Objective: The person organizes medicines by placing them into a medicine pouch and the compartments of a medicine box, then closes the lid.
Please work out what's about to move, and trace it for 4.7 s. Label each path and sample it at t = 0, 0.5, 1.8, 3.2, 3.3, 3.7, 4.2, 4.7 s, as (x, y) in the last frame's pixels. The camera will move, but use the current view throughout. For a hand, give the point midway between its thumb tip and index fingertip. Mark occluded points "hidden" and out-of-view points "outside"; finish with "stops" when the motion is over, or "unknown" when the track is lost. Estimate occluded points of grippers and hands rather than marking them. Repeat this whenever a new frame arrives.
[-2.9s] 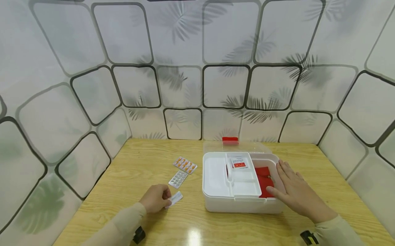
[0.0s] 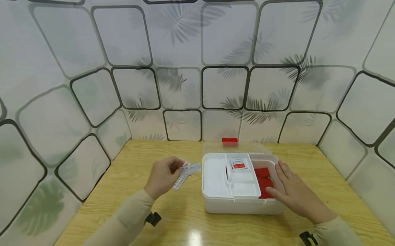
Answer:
small white flat sachet: (191, 168) (209, 165) (242, 167) (242, 175) stops
left hand: (183, 167) (200, 163) (236, 163) (228, 157) (222, 154) (194, 153) (170, 165) (166, 173)

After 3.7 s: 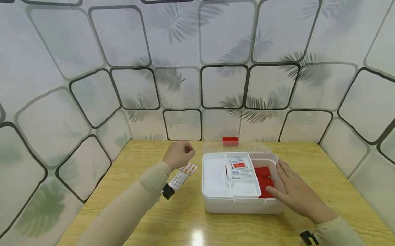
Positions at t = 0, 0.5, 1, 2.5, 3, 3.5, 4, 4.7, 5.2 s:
silver blister pack of round tablets: (178, 180) (178, 180) (178, 180) (179, 180) (180, 181) (181, 183) (179, 179) (190, 172) (213, 175)
left hand: (194, 153) (169, 165) (166, 173) (172, 183) (174, 184) (176, 182) (171, 175) (182, 167) (203, 169)

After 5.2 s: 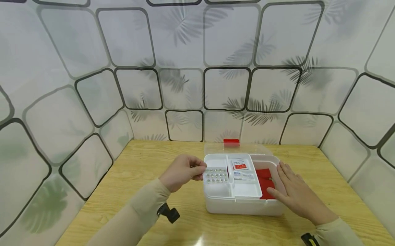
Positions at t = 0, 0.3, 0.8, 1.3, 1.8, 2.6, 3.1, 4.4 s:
silver blister pack of round tablets: (215, 175) (227, 177) (240, 181) (244, 186) (245, 188) stops
left hand: (206, 169) (218, 170) (231, 174) (235, 179) (237, 179) (226, 169) (196, 156) (168, 162)

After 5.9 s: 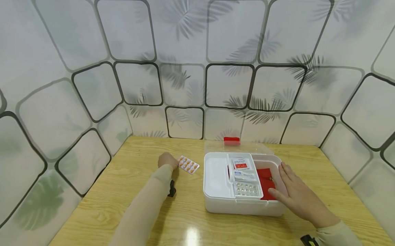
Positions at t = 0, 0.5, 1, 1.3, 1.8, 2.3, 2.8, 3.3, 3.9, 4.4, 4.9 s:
blister pack of orange capsules: (188, 165) (189, 164) (192, 164) (189, 163) (186, 158) (187, 150) (207, 166) (210, 178) (205, 182) (204, 183) (200, 188)
white medicine box with clear lid: (243, 185) (243, 185) (243, 185) (243, 185) (243, 185) (243, 185) (239, 186) (234, 186) (230, 186) stops
left hand: (175, 163) (179, 160) (182, 159) (180, 159) (177, 152) (179, 141) (200, 151) (207, 159) (202, 164) (201, 167) (199, 164)

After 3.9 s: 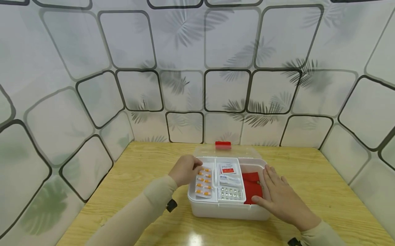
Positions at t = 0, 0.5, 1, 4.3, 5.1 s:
blister pack of orange capsules: (204, 182) (204, 183) (197, 186) stops
left hand: (202, 167) (201, 169) (199, 166) (185, 161) (185, 160)

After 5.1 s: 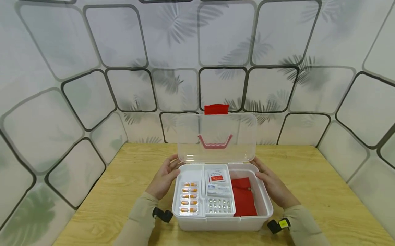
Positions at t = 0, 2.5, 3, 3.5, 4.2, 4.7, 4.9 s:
white medicine box with clear lid: (222, 193) (221, 194) (221, 194) (220, 191) (218, 174) stops
left hand: (180, 163) (174, 158) (176, 157) (176, 157) (179, 154) (189, 160) (191, 163)

